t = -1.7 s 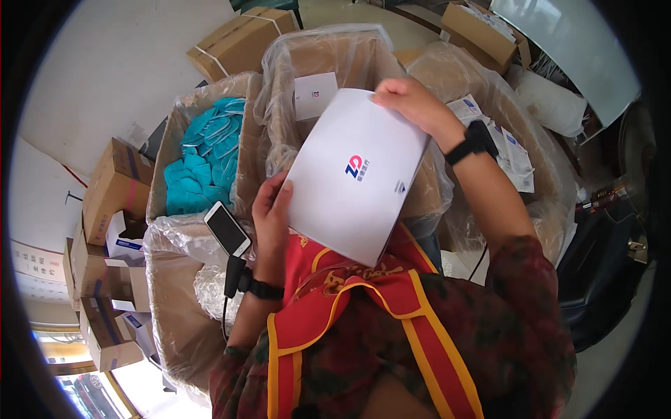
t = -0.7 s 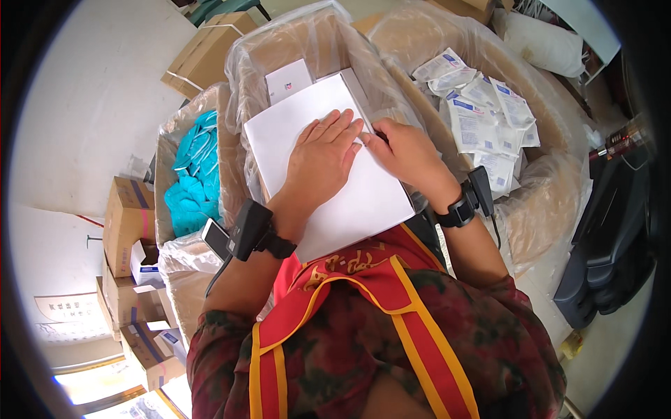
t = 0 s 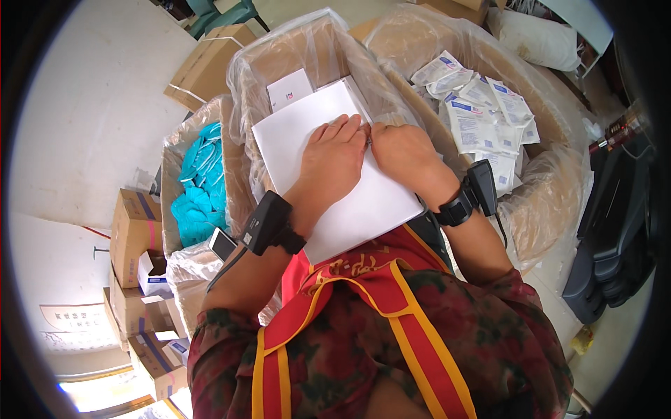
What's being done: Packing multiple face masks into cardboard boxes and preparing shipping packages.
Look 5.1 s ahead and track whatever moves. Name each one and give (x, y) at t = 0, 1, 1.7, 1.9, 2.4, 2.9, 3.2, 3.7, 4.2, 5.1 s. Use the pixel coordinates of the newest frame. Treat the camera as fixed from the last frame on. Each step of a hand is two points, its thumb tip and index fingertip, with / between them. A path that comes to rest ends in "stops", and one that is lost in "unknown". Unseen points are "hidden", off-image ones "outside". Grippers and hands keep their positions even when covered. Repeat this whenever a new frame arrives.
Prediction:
white cardboard mask box: (335, 171) (343, 174) (337, 180) (323, 188) (327, 179) (316, 178) (318, 181) (320, 173) (317, 173) (316, 191)
left hand: (358, 149)/(363, 130) (374, 158)/(378, 144) (281, 173)/(257, 178) (212, 237)/(209, 214) (283, 185)/(266, 169) (277, 189)/(271, 174) (286, 191)/(283, 186) (291, 189)/(284, 181) (289, 180)/(283, 175) (282, 176)/(280, 175)
right hand: (378, 139)/(382, 138) (383, 135)/(385, 137) (389, 135)/(389, 133) (384, 134)/(386, 136) (384, 139)/(388, 143) (348, 132)/(331, 98) (333, 107)/(326, 96) (312, 100)/(302, 93) (302, 110)/(301, 93) (353, 279)/(349, 275)

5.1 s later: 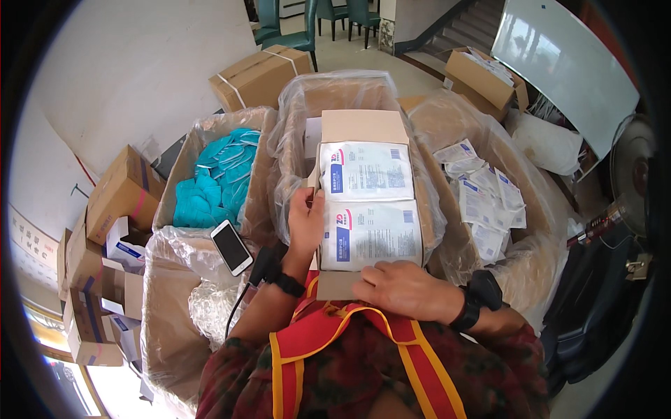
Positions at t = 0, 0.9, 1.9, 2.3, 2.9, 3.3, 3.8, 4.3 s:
white cardboard mask box: (368, 207) (366, 216) (359, 221) stops
white mask packets: (371, 231) (371, 231) (368, 246) (367, 247) (367, 243) (366, 248) (371, 250) (377, 254)
left hand: (320, 193)/(316, 193) (349, 232)/(332, 194) (328, 228)/(314, 208) (334, 234)/(323, 219) (333, 226)/(331, 217) (335, 222)/(337, 217) (342, 218)/(343, 222) (340, 214)/(340, 221)
right hand: (372, 292)/(371, 286) (377, 278)/(381, 267) (367, 230)/(374, 214) (366, 233)/(372, 213) (378, 234)/(379, 212) (356, 231)/(359, 214) (350, 232)/(355, 225) (358, 241)/(355, 237)

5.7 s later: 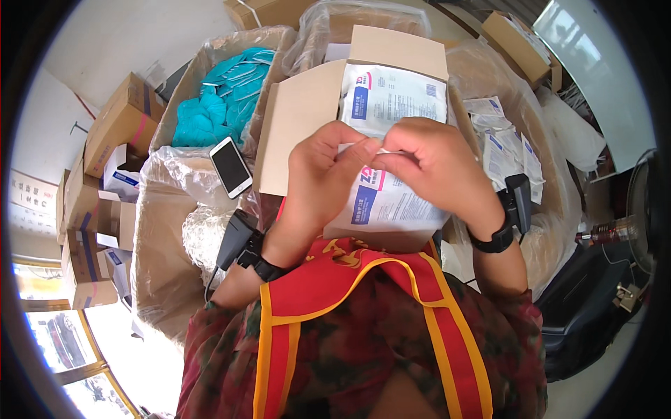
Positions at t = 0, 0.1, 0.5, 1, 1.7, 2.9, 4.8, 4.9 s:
white mask packets: (392, 191) (394, 192) (387, 170) (396, 191) (392, 178) (401, 198) (405, 186) (405, 186)
left hand: (370, 147)/(369, 146) (371, 140)/(370, 145) (328, 111)/(329, 123) (367, 140)/(373, 138) (346, 117)/(348, 128) (360, 194)/(386, 165) (375, 200)/(372, 176) (377, 204)/(373, 176)
right hand: (381, 162)/(393, 156) (379, 161)/(384, 156) (369, 266)/(372, 260) (394, 170)/(408, 159) (374, 217)/(376, 215) (406, 177)/(410, 173) (464, 187)/(462, 168) (464, 187)/(463, 168)

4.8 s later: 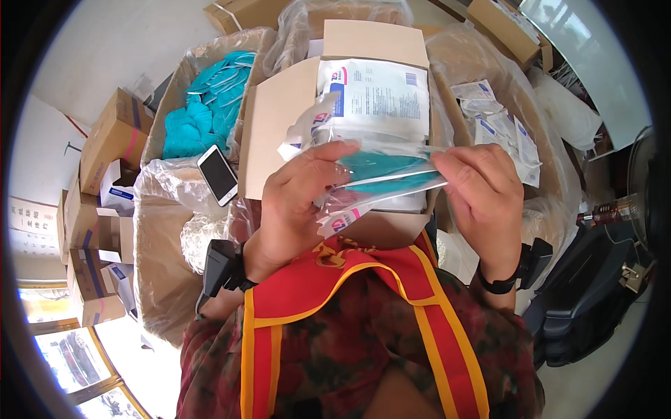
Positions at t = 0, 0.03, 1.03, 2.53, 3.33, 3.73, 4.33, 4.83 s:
white mask packets: (382, 183) (382, 183) (420, 188) hidden hidden hidden hidden hidden
bunch of teal face masks: (380, 170) (382, 171) (365, 161) (382, 103) (353, 122) (354, 128) (158, 233) (303, 204)
white mask packet: (374, 94) (374, 94) (374, 94) (374, 94) (374, 94) (374, 94) (366, 139) (366, 159)
left hand: (354, 200)/(345, 177) (356, 204)/(346, 177) (355, 178)/(351, 150) (345, 131)/(323, 107) (288, 121)/(280, 106) (244, 98)/(284, 96) (88, 149)/(110, 184) (337, 141)/(336, 132)
right hand: (448, 178)/(442, 159) (447, 178)/(442, 159) (486, 201)/(483, 199) (450, 115)/(458, 81) (434, 174)/(451, 168) (420, 135)/(436, 133) (383, 116)/(383, 95) (361, 143)/(361, 125)

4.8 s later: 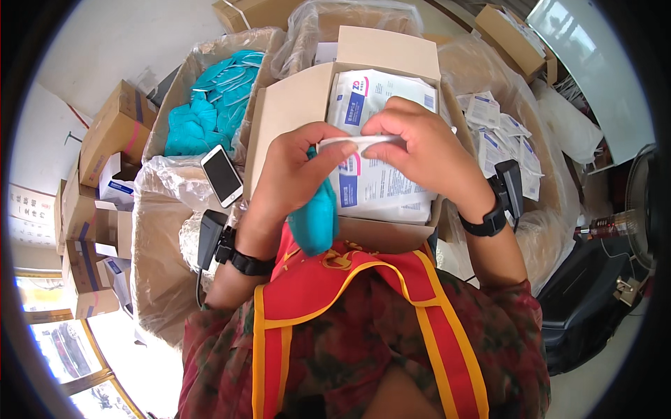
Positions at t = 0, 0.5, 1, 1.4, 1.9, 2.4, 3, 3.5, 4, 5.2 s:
bunch of teal face masks: (313, 213) (331, 211) (307, 215) (319, 234) (328, 214) (258, 196) (305, 201) (323, 197) (345, 220) (324, 217)
white mask packet: (377, 171) (394, 181) (407, 172) (413, 185) (425, 180) (549, 166) hidden hidden hidden hidden
white mask packet: (382, 96) (382, 96) (382, 96) (382, 96) (382, 96) (382, 96) (382, 108) (373, 145) (404, 189) (453, 170)
left hand: (351, 151)/(350, 142) (341, 122)/(348, 136) (348, 148)/(348, 129) (369, 184)/(385, 165) (356, 157)/(354, 146) (245, 104)/(234, 101) (255, 92)/(265, 141) (346, 131)/(345, 121) (355, 133)/(351, 148) (341, 155)/(338, 145)
right hand: (374, 154)/(375, 136) (370, 187)/(376, 180) (417, 153)/(432, 152) (418, 157)/(427, 150) (432, 161)/(443, 165) (568, 137)/(566, 138) (375, 104)/(375, 78) (377, 148)/(377, 125) (381, 174)/(382, 168) (465, 151)/(460, 145)

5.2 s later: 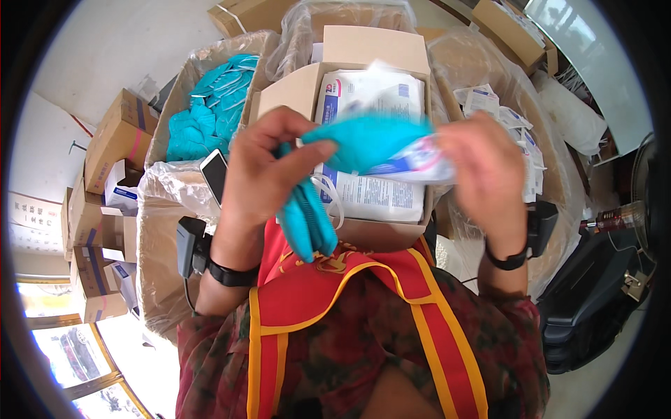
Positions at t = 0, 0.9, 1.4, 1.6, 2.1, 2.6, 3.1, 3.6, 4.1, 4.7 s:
bunch of teal face masks: (307, 216) (276, 191) (267, 189) (296, 187) (325, 211) (307, 195) (319, 217) (236, 203) (226, 184) (311, 204)
white mask packet: (373, 97) (371, 103) (368, 104) (352, 131) (367, 171) (363, 175) (400, 157) (533, 152) (509, 156) (509, 156)
white mask packet: (372, 195) (372, 195) (372, 195) (372, 195) (372, 195) (372, 195) (372, 195) (372, 195) (368, 168) (331, 183)
left hand: (322, 153)/(319, 144) (218, 101)/(238, 137) (262, 109)/(261, 102) (309, 110)/(305, 89) (330, 119)/(335, 135) (332, 121)/(330, 121) (342, 154)/(346, 135) (197, 123)/(202, 105) (146, 110)/(177, 144) (341, 154)/(334, 148)
right hand: (450, 143)/(443, 138) (368, 96)/(366, 69) (373, 90)/(369, 70) (375, 125)/(369, 110) (363, 175)/(362, 170) (404, 158)/(410, 161) (415, 113)/(420, 114) (552, 117)/(552, 113) (366, 149)/(370, 140) (376, 163)/(384, 149)

